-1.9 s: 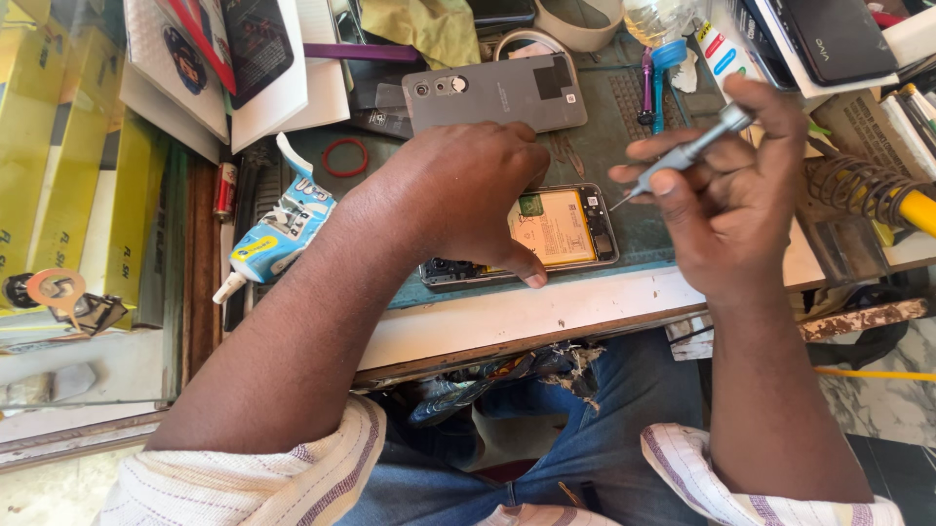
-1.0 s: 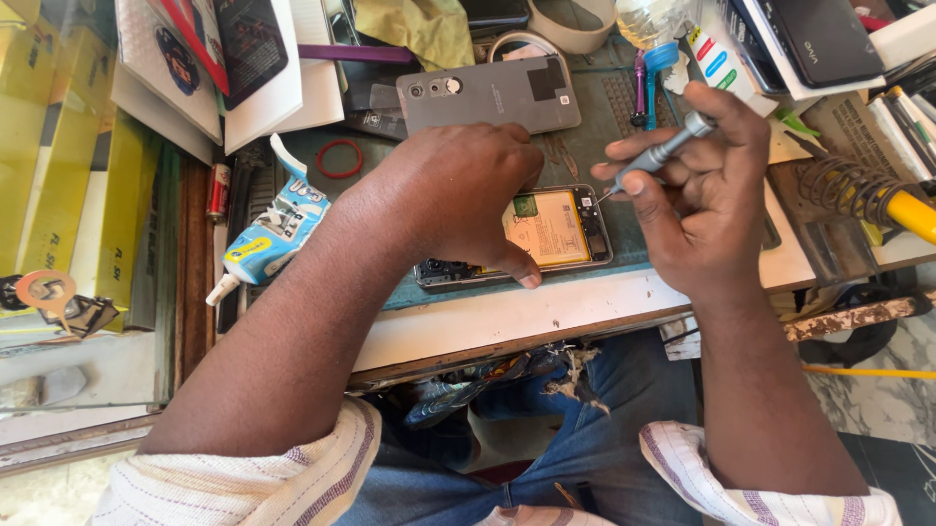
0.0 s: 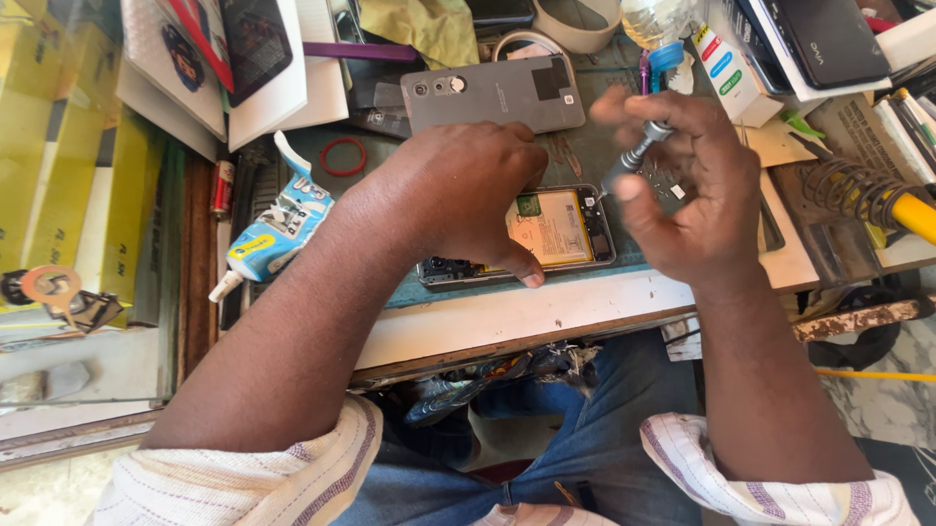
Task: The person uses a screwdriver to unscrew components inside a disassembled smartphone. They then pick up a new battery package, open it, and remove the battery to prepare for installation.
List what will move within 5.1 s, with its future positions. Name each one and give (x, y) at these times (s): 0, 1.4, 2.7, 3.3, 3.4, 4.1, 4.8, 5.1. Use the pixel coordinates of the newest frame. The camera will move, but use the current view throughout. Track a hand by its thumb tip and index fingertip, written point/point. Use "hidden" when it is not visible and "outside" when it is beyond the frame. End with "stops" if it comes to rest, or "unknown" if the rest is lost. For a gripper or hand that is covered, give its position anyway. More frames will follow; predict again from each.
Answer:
grey precision screwdriver: (633, 158) (642, 148) (650, 147) (651, 152) (650, 148) (649, 149) (673, 144) (725, 121)
right hand: (613, 174)/(639, 102) (657, 159)/(652, 84) (651, 173)/(673, 87) (668, 169)/(671, 80) (660, 174)/(673, 86) (659, 171)/(666, 86) (651, 156)/(735, 67) (688, 130)/(758, 70)

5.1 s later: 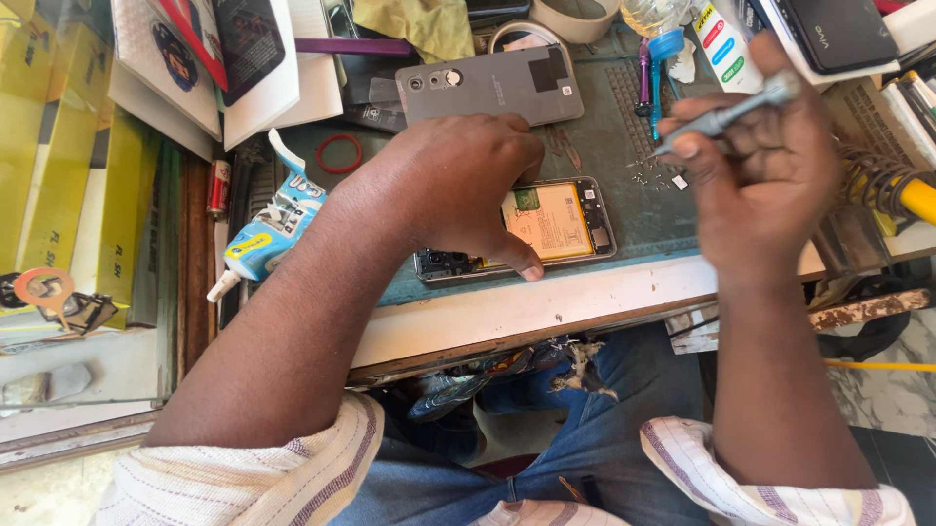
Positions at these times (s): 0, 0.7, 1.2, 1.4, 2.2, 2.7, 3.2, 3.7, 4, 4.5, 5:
grey precision screwdriver: (720, 120) (725, 127) (650, 136) (646, 138) (649, 135) (656, 129) (648, 131) stops
right hand: (683, 130)/(752, 68) (706, 118)/(738, 99) (615, 152)/(673, 79) (610, 150)/(666, 78) (645, 142)/(659, 84) (642, 137)/(654, 78) (647, 148)/(648, 70) (639, 151)/(653, 68) (647, 147)/(655, 66) (654, 156)/(652, 73) (644, 149)/(656, 67)

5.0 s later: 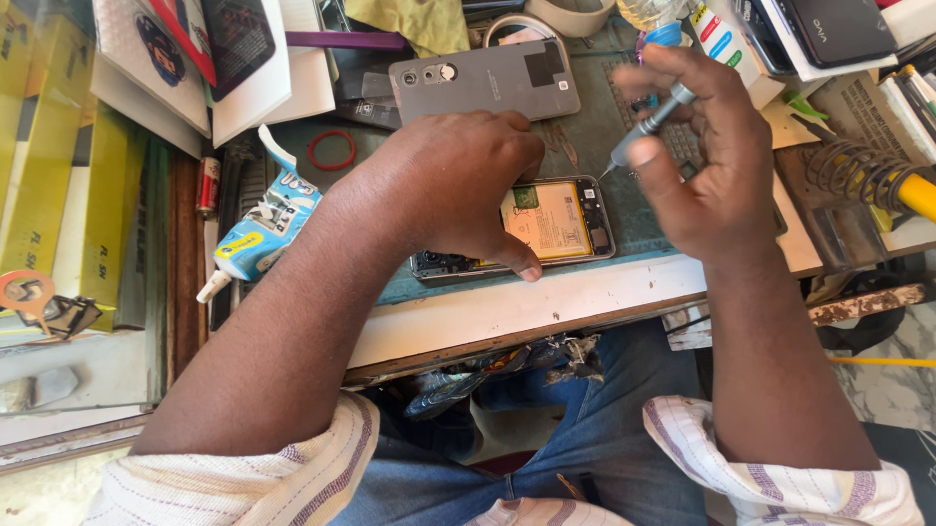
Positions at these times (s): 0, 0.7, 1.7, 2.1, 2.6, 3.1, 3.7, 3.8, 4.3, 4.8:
grey precision screwdriver: (646, 129) (684, 104) (703, 89) (635, 119) (631, 123) stops
right hand: (643, 143)/(656, 58) (651, 109)/(698, 51) (672, 92)/(694, 71) (608, 131)/(626, 107) (595, 136)/(621, 117) (591, 135)/(619, 123) (603, 145)/(627, 76) (605, 143)/(648, 56) (608, 126)/(632, 69) (646, 143)/(623, 61)

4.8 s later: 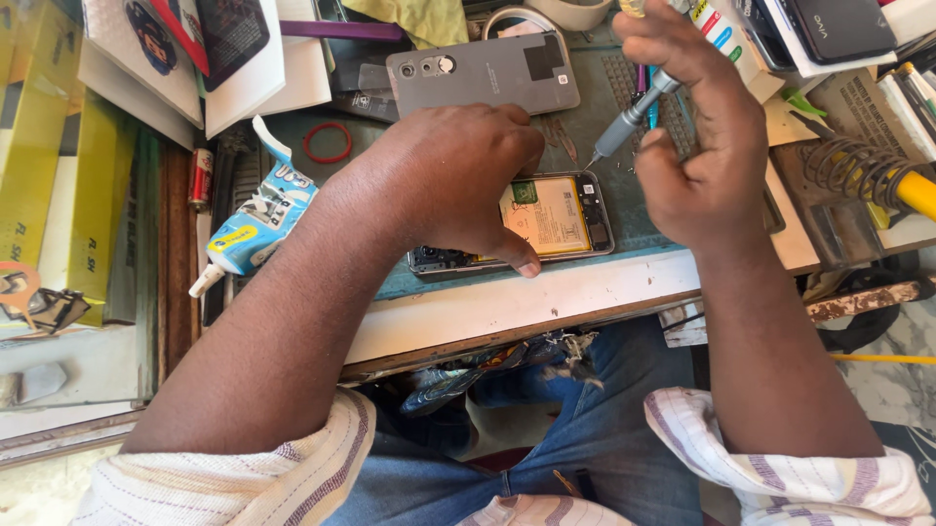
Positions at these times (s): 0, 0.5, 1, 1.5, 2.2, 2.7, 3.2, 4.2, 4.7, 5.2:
grey precision screwdriver: (632, 117) (631, 117) (631, 117) (634, 113) (632, 118) (636, 121) (631, 118) (669, 110) (705, 83) (711, 80)
right hand: (650, 136)/(629, 52) (655, 137)/(636, 46) (637, 128)/(638, 38) (639, 132)/(639, 46) (652, 134)/(631, 54) (670, 123)/(635, 56) (649, 129)/(644, 47) (659, 118)/(749, 17) (684, 88)/(714, 73) (687, 82)/(721, 59)

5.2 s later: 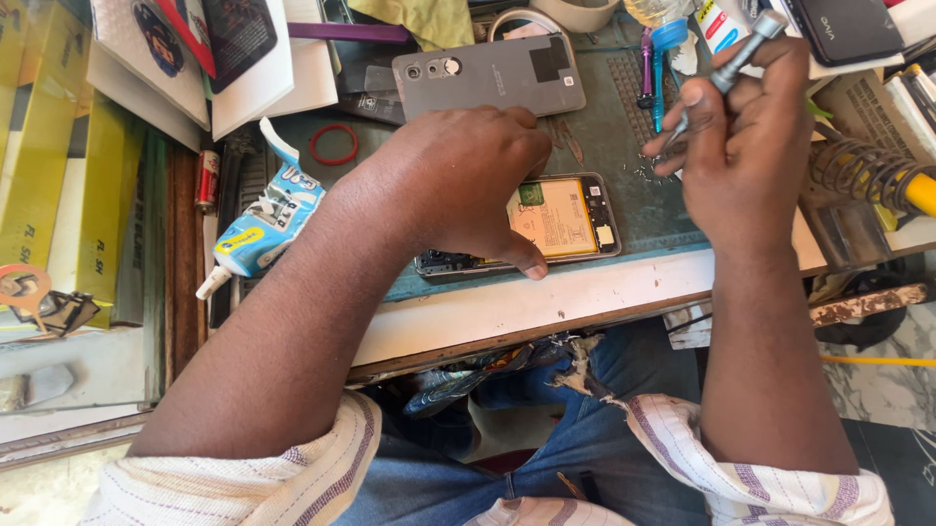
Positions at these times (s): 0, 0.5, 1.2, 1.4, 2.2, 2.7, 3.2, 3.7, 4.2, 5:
grey precision screwdriver: (718, 82) (719, 83) (736, 76) (696, 99) (659, 135) (662, 148) (666, 147) (661, 143) (658, 142) (674, 139)
right hand: (694, 83)/(729, 60) (697, 86)/(737, 61) (707, 83)/(746, 59) (673, 102)/(706, 80) (633, 143)/(671, 72) (654, 157)/(666, 88) (663, 142)/(664, 84) (659, 154)/(666, 76) (656, 154)/(668, 71) (639, 160)/(713, 51)

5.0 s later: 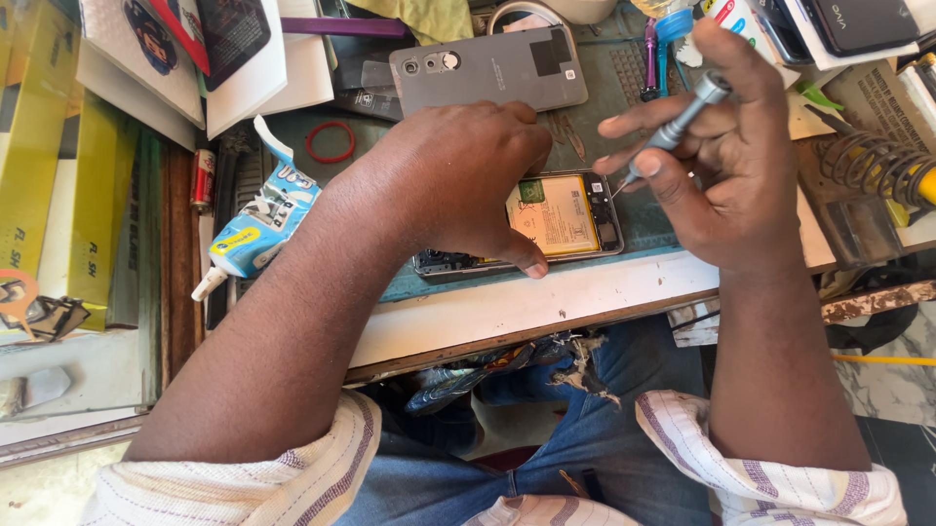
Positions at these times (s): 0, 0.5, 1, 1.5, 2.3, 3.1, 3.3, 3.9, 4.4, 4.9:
grey precision screwdriver: (670, 134) (837, 114) (752, 139) (753, 153) stops
metal tweezers: hidden (773, 171) hidden hidden (650, 221) (660, 216) (658, 219) (665, 218) (664, 206) (663, 207)
right hand: (637, 157)/(710, 45) (802, 138)/(835, 76) (740, 158)/(774, 151) (768, 147)/(787, 121) (648, 237)/(638, 210) (654, 227)/(653, 212) (648, 229)/(647, 215) (653, 230)/(651, 210) (648, 222)/(651, 209) (655, 224)/(647, 203)

